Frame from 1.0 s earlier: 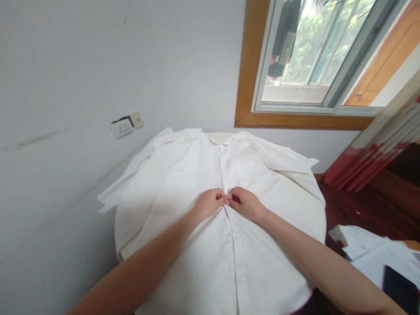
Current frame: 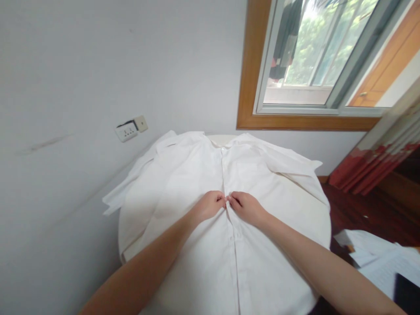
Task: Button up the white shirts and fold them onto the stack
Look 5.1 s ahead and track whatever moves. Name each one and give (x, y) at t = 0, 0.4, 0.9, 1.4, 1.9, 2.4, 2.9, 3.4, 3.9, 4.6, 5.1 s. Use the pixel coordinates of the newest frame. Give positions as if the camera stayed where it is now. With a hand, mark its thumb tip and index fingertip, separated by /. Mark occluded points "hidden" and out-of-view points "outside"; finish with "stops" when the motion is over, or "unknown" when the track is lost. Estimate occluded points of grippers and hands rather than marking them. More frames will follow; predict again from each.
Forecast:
white button-up shirt: (229, 211) (229, 212) (229, 214) (229, 214) (230, 212) (229, 213) (228, 212) (228, 212) (228, 212) (230, 222) (230, 221)
left hand: (227, 199)/(225, 207) (226, 202)/(224, 209) (223, 204)/(223, 209) (227, 205)/(224, 211) (225, 209)/(226, 209) (228, 204)/(225, 209) (224, 208)/(225, 209) (227, 205)/(226, 209) (229, 205)/(224, 201) (232, 247)/(234, 243) (231, 243)/(232, 243)
right hand: (230, 199)/(231, 206) (230, 206)/(233, 212) (230, 211)/(232, 214) (230, 211)/(231, 213) (232, 211)/(235, 214) (230, 203)/(233, 208) (229, 203)/(236, 209) (230, 202)/(235, 210) (230, 198)/(231, 199) (241, 246)/(242, 242) (241, 243)/(238, 243)

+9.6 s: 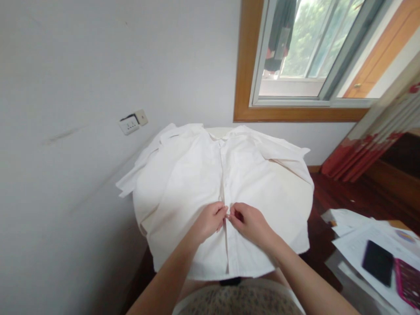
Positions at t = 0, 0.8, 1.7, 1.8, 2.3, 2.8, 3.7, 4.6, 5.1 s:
white button-up shirt: (226, 196) (225, 197) (229, 201) (230, 203) (232, 209) stops
left hand: (229, 208)/(224, 219) (228, 209)/(226, 222) (209, 196)/(211, 184) (209, 200)/(211, 187) (212, 213)/(213, 195) (220, 170)/(219, 163) (218, 165)/(221, 164) stops
right hand: (231, 216)/(234, 220) (231, 204)/(234, 217) (254, 195)/(251, 181) (256, 197)/(253, 183) (264, 208)/(259, 197) (227, 172)/(227, 164) (230, 166)/(227, 164) (227, 168)/(228, 170) (224, 169)/(227, 168)

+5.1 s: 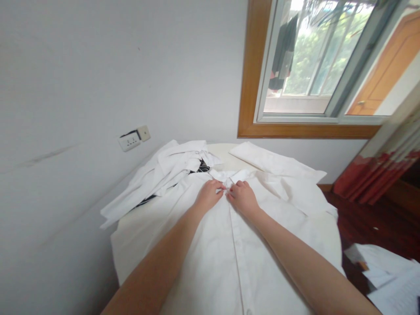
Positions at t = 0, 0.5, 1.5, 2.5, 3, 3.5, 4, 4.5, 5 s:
white button-up shirt: (236, 249) (238, 251) (237, 250) (238, 246) (237, 244) (236, 239) (236, 242) (238, 243) (238, 247)
left hand: (222, 191)/(226, 190) (222, 192)/(226, 190) (223, 191)/(229, 188) (213, 180)/(214, 175) (212, 176)/(211, 172) (211, 175)/(209, 174) (209, 173)/(209, 170) (226, 183)/(223, 174) (225, 184)/(224, 176)
right hand: (229, 195)/(232, 193) (234, 192)/(233, 193) (231, 194)/(230, 190) (244, 181)/(246, 172) (244, 172)/(249, 173) (244, 172)/(245, 170) (248, 168)/(247, 166) (227, 181)/(231, 172) (228, 183)/(228, 172)

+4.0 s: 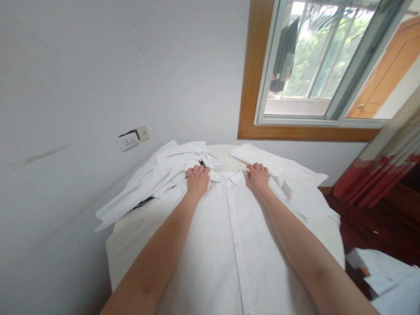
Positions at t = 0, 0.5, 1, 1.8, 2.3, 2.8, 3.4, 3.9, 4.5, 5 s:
white button-up shirt: (236, 246) (238, 247) (238, 251) (243, 255) (242, 258) (243, 262) (241, 255) stops
left hand: (210, 174)/(209, 172) (226, 184)/(224, 176) (225, 186)/(225, 177) (221, 204)/(220, 194) (208, 204)/(206, 193) (225, 206)/(221, 194) (223, 203)/(225, 192) (225, 198)/(227, 189) stops
right hand: (249, 170)/(248, 167) (228, 183)/(231, 174) (228, 185)/(228, 174) (267, 196)/(269, 187) (268, 197)/(269, 188) (238, 203)/(236, 193) (229, 202)/(230, 190) (232, 196)/(234, 194) (236, 189)/(235, 191) (230, 196)/(227, 188)

